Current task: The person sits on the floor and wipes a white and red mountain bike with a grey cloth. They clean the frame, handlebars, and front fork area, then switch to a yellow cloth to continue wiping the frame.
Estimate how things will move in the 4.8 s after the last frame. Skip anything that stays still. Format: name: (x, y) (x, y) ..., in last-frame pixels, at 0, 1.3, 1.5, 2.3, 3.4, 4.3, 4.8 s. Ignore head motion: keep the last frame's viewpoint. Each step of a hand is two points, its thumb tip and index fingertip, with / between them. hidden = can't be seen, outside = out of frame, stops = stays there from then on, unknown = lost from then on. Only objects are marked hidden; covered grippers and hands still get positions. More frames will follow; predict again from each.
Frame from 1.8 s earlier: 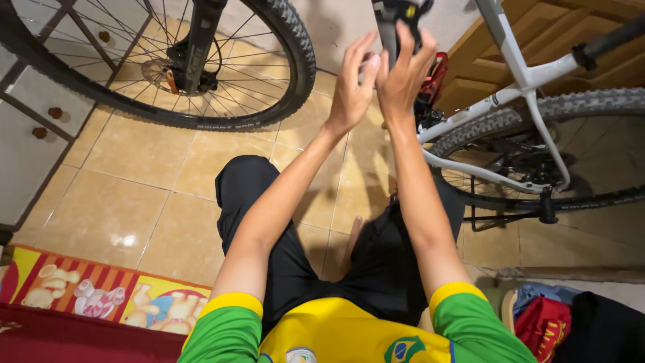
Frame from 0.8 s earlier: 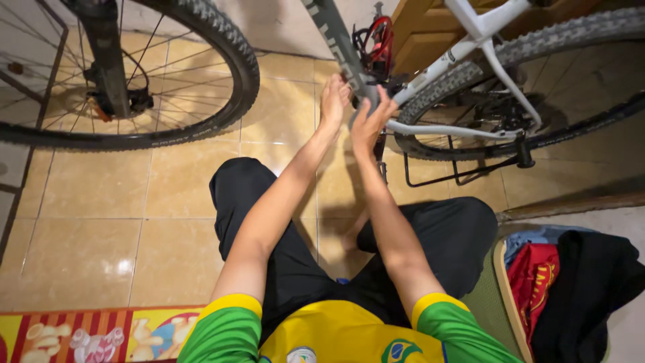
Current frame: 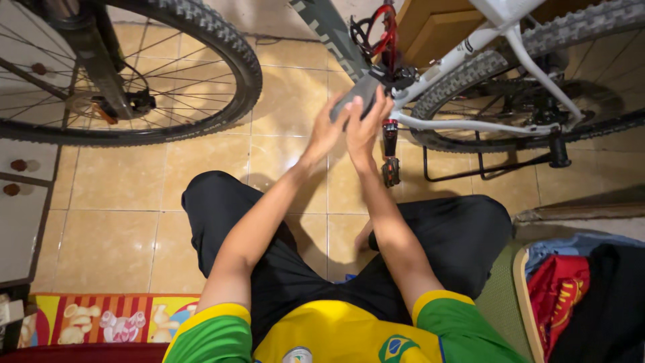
grey and yellow two-sided cloth: (357, 97) (341, 91) (358, 104) (352, 103) (344, 86) (319, 78) (357, 92)
left hand: (350, 106)/(343, 91) (330, 63)/(309, 54) (360, 98)/(347, 82) (352, 97)/(333, 70) (358, 114)/(374, 89) (328, 107)/(349, 84) (351, 129)/(372, 99)
right hand: (360, 102)/(380, 89) (362, 114)/(367, 101) (382, 112)/(383, 100) (408, 115)/(396, 107) (394, 117)/(381, 113) (392, 122)/(384, 115) (375, 118)/(379, 103)

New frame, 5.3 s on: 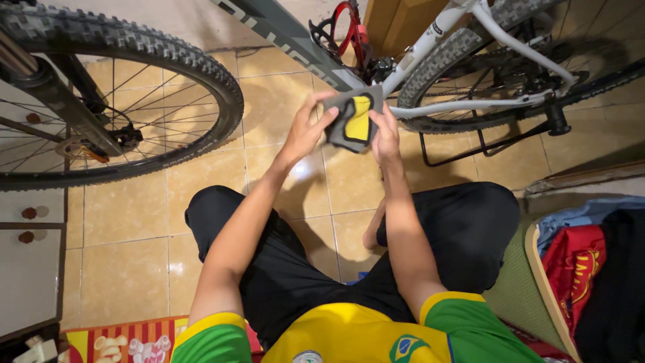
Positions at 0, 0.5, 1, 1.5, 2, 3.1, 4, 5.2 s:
grey and yellow two-sided cloth: (353, 118) (346, 122) (363, 130) (360, 127) (349, 138) (317, 145) (322, 123) (339, 135)
left hand: (335, 113)/(332, 97) (332, 105)/(336, 107) (333, 107)/(317, 91) (351, 142)/(353, 120) (330, 123)/(334, 119) (315, 108)/(325, 79) (276, 106)/(276, 83) (315, 110)/(306, 115)
right hand: (372, 112)/(370, 96) (355, 118)/(368, 92) (388, 111)/(377, 101) (380, 117)/(365, 99) (373, 115)/(367, 107) (355, 142)/(336, 142) (369, 118)/(370, 130) (374, 114)/(379, 110)

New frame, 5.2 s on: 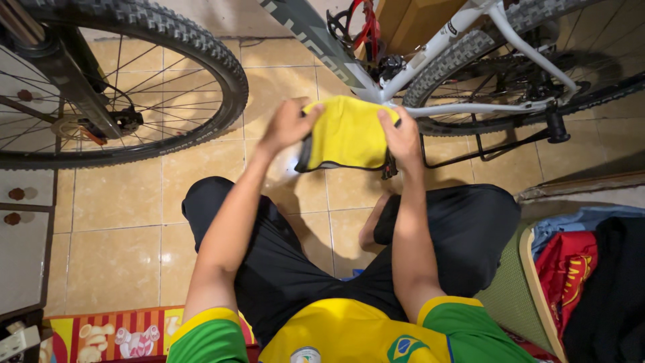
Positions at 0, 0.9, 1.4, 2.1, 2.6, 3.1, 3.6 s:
grey and yellow two-sided cloth: (346, 133) (362, 123) (362, 133) (399, 104) (326, 73) (366, 108) (356, 102)
left hand: (323, 107)/(313, 112) (347, 116)/(349, 106) (350, 129)/(346, 107) (313, 86)/(293, 54) (296, 80)/(306, 59) (299, 77)/(314, 59) (298, 78)/(315, 61)
right hand: (381, 113)/(386, 110) (375, 135)/(375, 109) (388, 144)/(374, 141) (392, 114)/(414, 95) (312, 94)/(323, 69) (361, 109)/(385, 92) (352, 115)/(361, 88)

